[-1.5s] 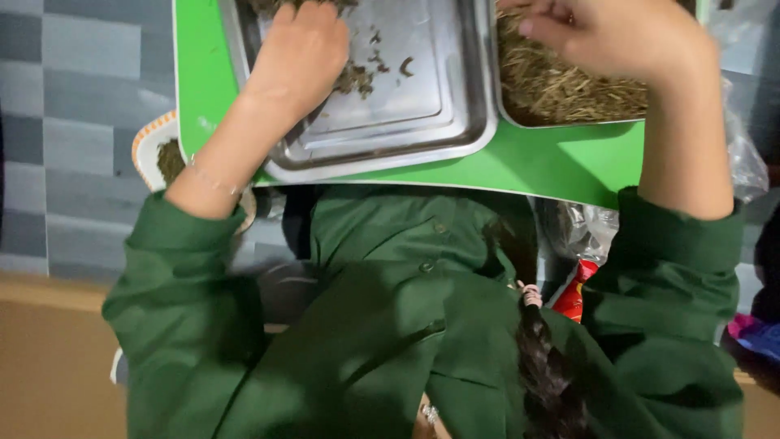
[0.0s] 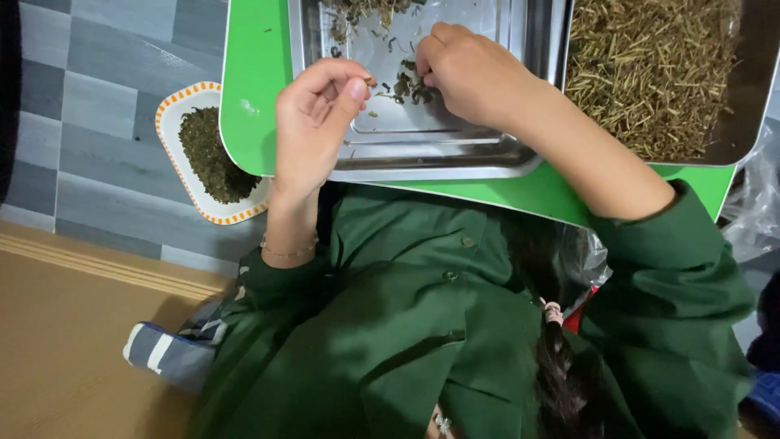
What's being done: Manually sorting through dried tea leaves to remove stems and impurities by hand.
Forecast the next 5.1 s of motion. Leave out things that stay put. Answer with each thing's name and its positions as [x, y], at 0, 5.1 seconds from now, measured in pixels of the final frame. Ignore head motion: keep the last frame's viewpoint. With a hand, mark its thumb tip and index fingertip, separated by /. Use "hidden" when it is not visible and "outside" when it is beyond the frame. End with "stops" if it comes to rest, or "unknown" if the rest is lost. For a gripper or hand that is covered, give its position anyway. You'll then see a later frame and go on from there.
left hand: [361, 83]/[368, 77] outside
right hand: [433, 78]/[430, 74] [466, 108]/[467, 95]

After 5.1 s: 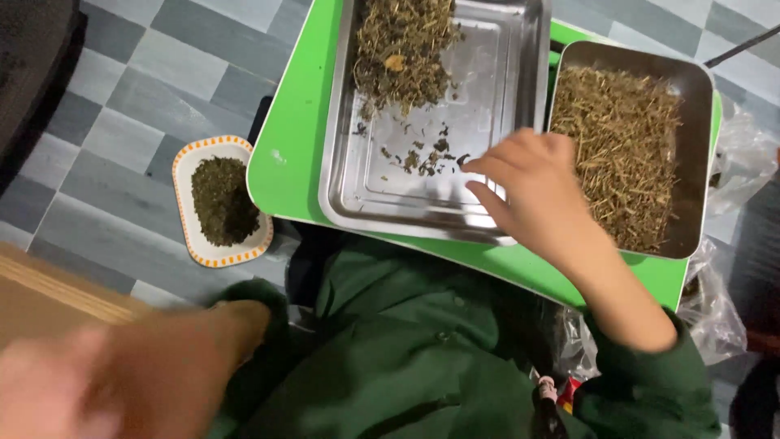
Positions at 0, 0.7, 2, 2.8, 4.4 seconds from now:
small bunch of tea stems: hidden hidden hidden [430, 166] [349, 148]
left hand: outside [312, 177]/[345, 163] [340, 123]/[380, 107] [398, 153]/[434, 142] [329, 123]/[350, 114]
right hand: [472, 179]/[474, 168] [448, 151]/[453, 152] [445, 149]/[450, 147] [437, 167]/[435, 166] unknown

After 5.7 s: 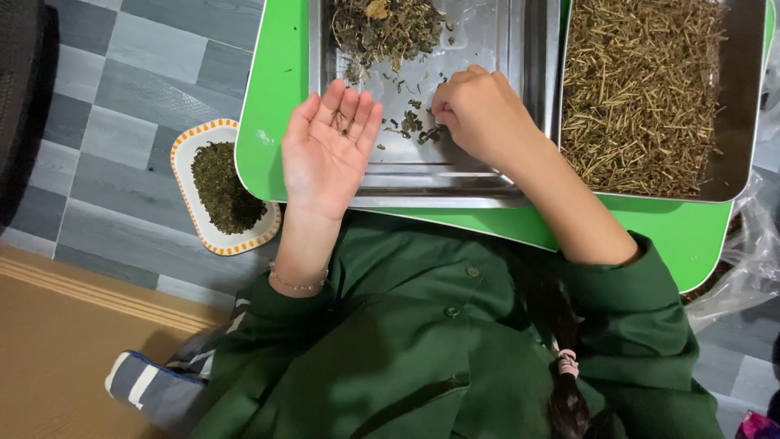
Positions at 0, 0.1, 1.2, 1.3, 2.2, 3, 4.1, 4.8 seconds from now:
small bunch of tea stems: [340, 123] [341, 124] [338, 125] [340, 124] [363, 127] [306, 114] [358, 125] [272, 110]
dark tea leaf fragments: [416, 124] [416, 124] [416, 124] [416, 124] [416, 124] [416, 124] [416, 124] [439, 109]
left hand: [316, 97]/[340, 84] [316, 98]/[340, 84] [315, 99]/[337, 87] [316, 100]/[338, 89] [337, 103]/[365, 87] [278, 94]/[305, 64] [336, 101]/[370, 78] [248, 91]/[266, 53]
right hand: [450, 113]/[441, 118] [455, 110]/[443, 115] [417, 85]/[420, 91] [424, 86]/[421, 88] [373, 96]/[365, 92] [406, 104]/[407, 111] [436, 58]/[442, 54] [388, 138]/[377, 116]

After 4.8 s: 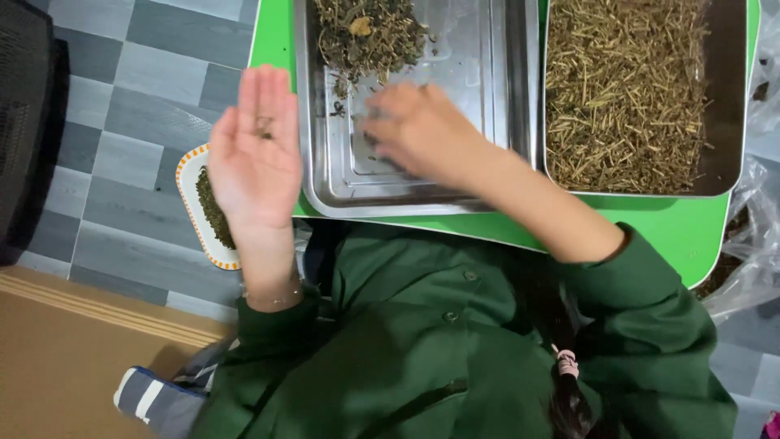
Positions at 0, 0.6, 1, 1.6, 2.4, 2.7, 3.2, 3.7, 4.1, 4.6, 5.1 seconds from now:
small bunch of tea stems: [263, 127] [246, 130] [260, 132] [252, 132] [258, 128] [264, 130] [265, 129] [289, 124] [316, 122] hidden hidden
dark tea leaf fragments: [417, 123] [436, 110] [438, 123] [480, 124] [473, 133] [473, 132] [490, 129] [485, 121] [509, 159] stops
left hand: [239, 111]/[256, 74] [214, 117]/[229, 80] [228, 116]/[245, 81] [221, 118]/[236, 85] [229, 112]/[249, 80] [233, 113]/[254, 82] [234, 113]/[255, 81] [262, 106]/[288, 76] [296, 90]/[332, 65] outside [436, 87]/[410, 41]
right hand: [377, 149]/[366, 128] [379, 184]/[376, 120] [390, 168]/[405, 97] [389, 198]/[398, 135] [349, 229]/[340, 159] [398, 216]/[418, 147] [412, 189]/[446, 121] [435, 169]/[460, 110] [487, 127]/[507, 107] [659, 178]/[676, 165] [459, 231]/[470, 170]

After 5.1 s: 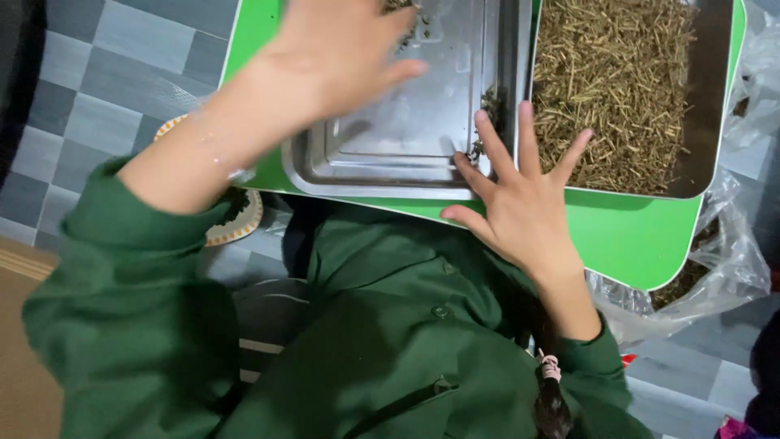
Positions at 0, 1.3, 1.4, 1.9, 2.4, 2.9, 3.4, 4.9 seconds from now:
small clump of unsorted tea leaves and stems: hidden [381, 60] [380, 61] [382, 70] [378, 70] [369, 74] [387, 87] [391, 125]
left hand: [422, 67]/[399, 18] [354, 34]/[384, 29] [346, 30]/[390, 17] [350, 59]/[378, 59] [326, 28]/[376, 33] [364, 153]/[349, 98] [355, 114]/[343, 110] [364, 52]/[361, 55]
right hand: [436, 215]/[452, 156] [442, 211]/[460, 172] [443, 212]/[459, 175] [444, 214]/[458, 179] [422, 193]/[429, 153] [361, 111]/[356, 58] [384, 155]/[368, 113] [405, 75]/[403, 78]

